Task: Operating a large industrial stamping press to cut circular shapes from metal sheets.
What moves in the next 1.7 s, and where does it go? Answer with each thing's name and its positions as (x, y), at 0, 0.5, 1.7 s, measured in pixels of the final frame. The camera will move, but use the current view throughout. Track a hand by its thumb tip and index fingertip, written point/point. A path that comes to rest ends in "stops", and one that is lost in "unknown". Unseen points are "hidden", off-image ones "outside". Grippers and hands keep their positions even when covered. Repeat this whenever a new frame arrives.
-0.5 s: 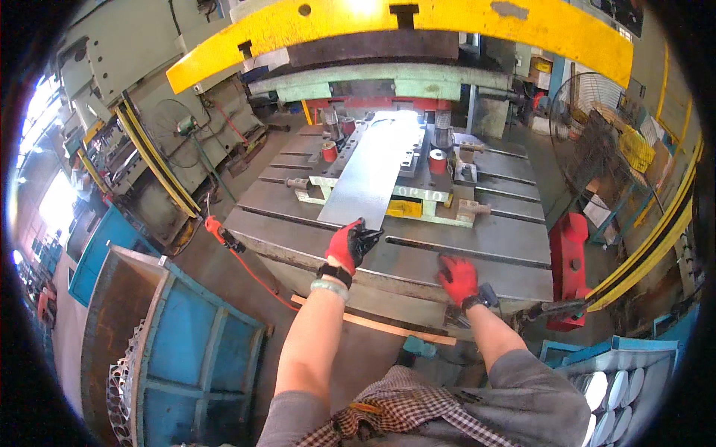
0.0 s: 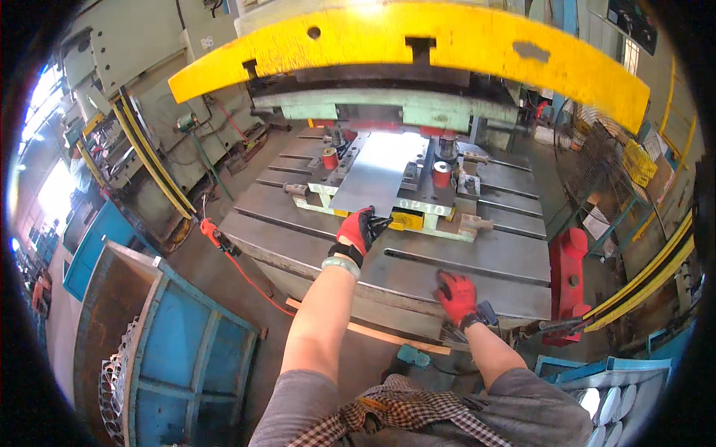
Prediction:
long sheet metal strip: (377, 168) (372, 176) (147, 427)
left hand: (366, 204)/(377, 209) (363, 198)/(367, 195) unknown
right hand: (440, 293)/(444, 274) (439, 291)/(445, 273) (305, 304)/(281, 286)

